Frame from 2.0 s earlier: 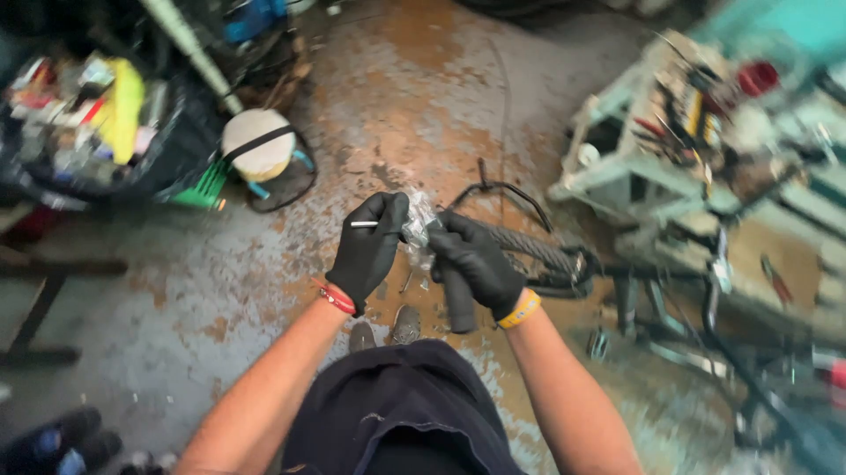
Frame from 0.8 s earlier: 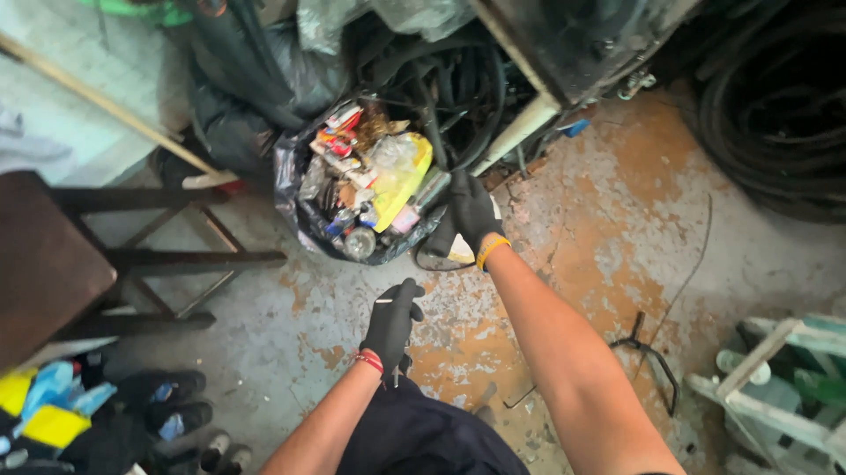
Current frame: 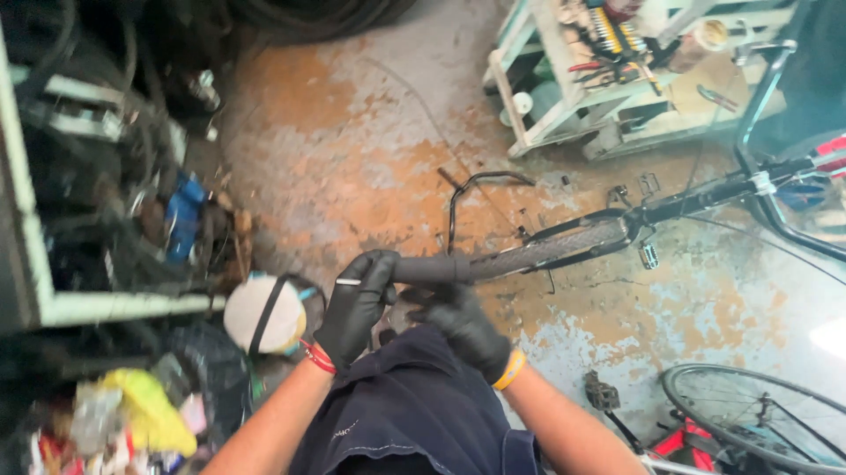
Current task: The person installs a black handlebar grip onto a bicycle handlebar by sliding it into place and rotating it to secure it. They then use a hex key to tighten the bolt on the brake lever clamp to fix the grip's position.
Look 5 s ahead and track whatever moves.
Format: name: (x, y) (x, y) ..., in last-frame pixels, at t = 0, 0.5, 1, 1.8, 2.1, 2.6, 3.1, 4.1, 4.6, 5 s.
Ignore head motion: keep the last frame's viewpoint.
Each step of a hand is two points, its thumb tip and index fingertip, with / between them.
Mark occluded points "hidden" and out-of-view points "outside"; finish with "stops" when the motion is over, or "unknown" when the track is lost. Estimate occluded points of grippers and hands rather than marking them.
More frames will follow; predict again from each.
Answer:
black handlebar grip: (423, 269) (542, 91) outside (674, 2) (693, 4) outside outside outside outside outside
silver hex key: (349, 281) (486, 143) (578, 83) (693, 74) (713, 59) (702, 35) (715, 55) (738, 30) (730, 22) (812, 25)
left hand: (389, 258)/(400, 262) (509, 76)/(515, 80) outside outside outside outside outside outside outside outside
right hand: (414, 307)/(417, 266) (477, 168)/(462, 168) (549, 88)/(547, 83) (654, 42)/(656, 54) (679, 22)/(680, 39) (673, 1)/(673, 16) (691, 17)/(682, 32) (708, 1)/(699, 11) outside/(693, 16) (803, 7)/(789, 19)

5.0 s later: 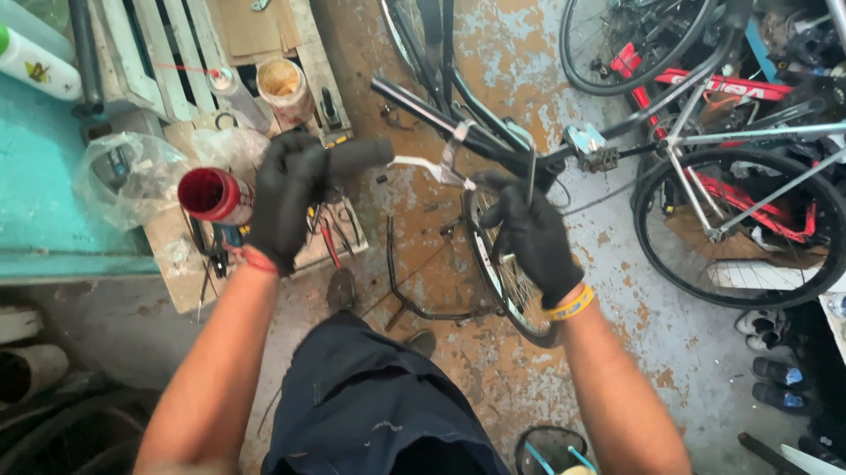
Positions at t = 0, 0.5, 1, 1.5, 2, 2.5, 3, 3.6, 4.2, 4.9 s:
black handlebar grip: (349, 157) (341, 79) (343, 62) (341, 72) (341, 71) (354, 82) (350, 74) (362, 91) (371, 112) (369, 92)
silver hex key: (531, 178) (423, 52) (407, 64) (409, 70) (402, 73) (399, 73) (399, 75) (425, 79) (416, 82) (425, 97)
left hand: (318, 148)/(315, 142) (324, 53)/(322, 49) (330, 40)/(331, 38) (325, 54)/(327, 51) (342, 94)/(360, 74) (353, 108)/(376, 73) (379, 85)/(364, 69) (366, 128)/(361, 119) (374, 138)/(365, 136) (355, 112)/(358, 120)
right hand: (508, 190)/(488, 177) (435, 84)/(419, 66) (400, 112)/(414, 98) (403, 117)/(418, 108) (400, 113)/(413, 107) (396, 111)/(410, 105) (394, 114)/(409, 109) (407, 136)/(430, 123) (431, 95)/(442, 136) (430, 107)/(445, 141)

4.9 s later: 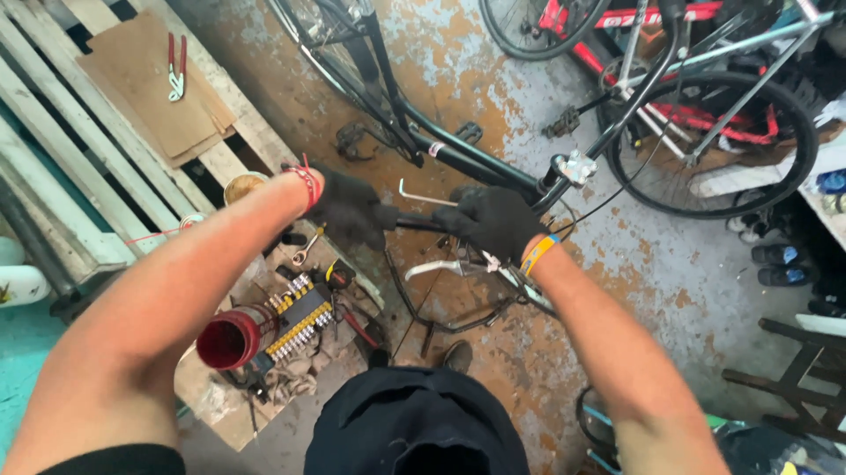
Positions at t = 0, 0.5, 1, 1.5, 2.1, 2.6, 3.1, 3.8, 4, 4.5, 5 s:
black handlebar grip: (370, 215) (379, 218) hidden hidden (387, 229) (395, 227) (398, 230) (397, 226) (398, 225) (406, 232) (396, 219)
silver hex key: (426, 198) (430, 187) (443, 209) (444, 207) (447, 211) (451, 212) (465, 197) (446, 206) (445, 206) (446, 201) (447, 199)
black bicycle: (545, 189) (552, 189) (555, 192) (561, 193) (559, 198) (560, 195) (563, 195) (558, 199) (563, 197) (565, 199) (557, 201)
left hand: (366, 240)/(370, 245) (402, 225)/(386, 214) (412, 226)/(390, 228) (408, 223)/(400, 228) (381, 194)/(379, 193) (399, 231)/(399, 209) (410, 263)/(395, 255) (406, 251)/(388, 234) (443, 229)/(399, 225) (424, 235)/(405, 238) (382, 184)/(374, 183)
right hand: (438, 212)/(457, 229) (453, 204)/(471, 227) (463, 222)/(473, 237) (475, 208)/(479, 226) (476, 218)/(483, 234) (476, 212)/(483, 230) (487, 214)/(489, 226) (478, 241)/(479, 229) (478, 238)/(481, 228) (480, 243)/(475, 230) (481, 244)/(469, 226)

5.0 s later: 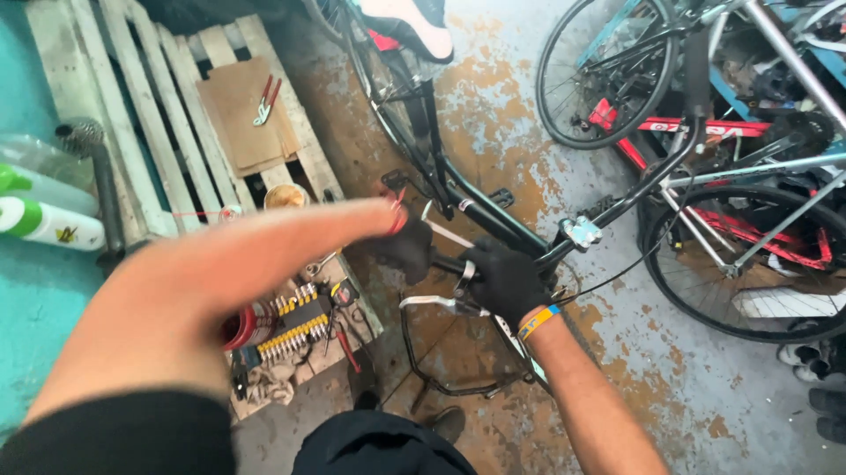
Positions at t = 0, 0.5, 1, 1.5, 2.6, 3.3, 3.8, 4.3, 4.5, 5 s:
black handlebar grip: (407, 251) (411, 252) (408, 245) (423, 244) (417, 244) (426, 249) (435, 251) stops
silver hex key: (447, 232) (452, 232) (446, 223) (453, 216) (451, 222) (451, 223) (462, 229) (458, 227) (459, 227) (459, 235)
left hand: (402, 217)/(395, 215) (422, 254)/(410, 257) (440, 250)/(430, 253) (455, 247)/(451, 252) (457, 248)/(447, 250) (429, 236)/(429, 229) (375, 160)/(424, 203) (365, 146)/(394, 179) (402, 155)/(427, 186) (449, 270)/(454, 250)
right hand: (469, 281)/(462, 261) (470, 278)/(460, 257) (470, 275)/(456, 242) (473, 272)/(462, 240) (474, 273)/(458, 242) (476, 274)/(459, 242) (480, 276)/(462, 242) (472, 274)/(461, 244) (479, 279)/(471, 250) (472, 276)/(467, 253)

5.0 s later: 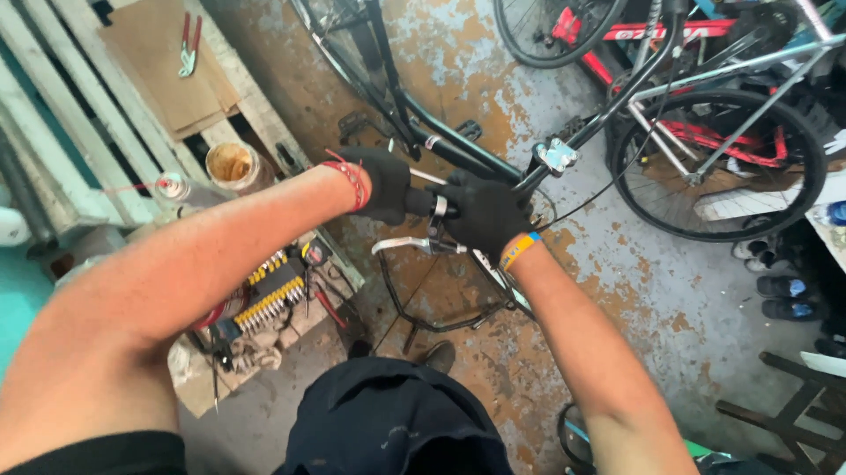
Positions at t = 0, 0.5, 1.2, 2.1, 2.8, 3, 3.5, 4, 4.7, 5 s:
black handlebar grip: (403, 198) (398, 201) (385, 184) (408, 188) (407, 182) (406, 183) (413, 188) stops
silver hex key: (423, 175) (422, 175) (417, 150) (430, 161) (457, 172) (449, 173) (442, 166) stops
black bicycle: (526, 182) (527, 186) (535, 179) (510, 177) (512, 177) stops
left hand: (417, 215)/(419, 192) (424, 172)/(416, 171) (424, 186)/(418, 190) (308, 80)/(340, 96) (425, 177)/(412, 188) (431, 177)/(416, 190) (439, 211)/(404, 190) (447, 152)/(431, 145) (441, 194)/(409, 182) (445, 168)/(417, 162)
right hand: (443, 218)/(434, 194) (440, 220)/(425, 191) (442, 203)/(439, 184) (454, 212)/(434, 175) (457, 213)/(454, 189) stops

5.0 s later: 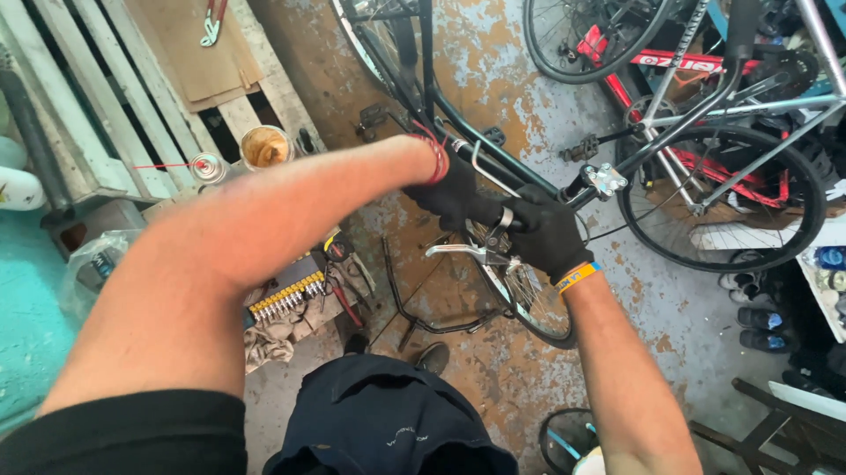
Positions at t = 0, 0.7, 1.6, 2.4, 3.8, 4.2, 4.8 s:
black handlebar grip: (468, 205) (454, 203) (461, 203) (446, 209) stops
left hand: (516, 191)/(479, 178) (426, 224)/(426, 179) (435, 220)/(437, 201) (450, 216)/(440, 200) (454, 287)/(447, 286) (449, 237)/(418, 167) (455, 235)/(452, 208)

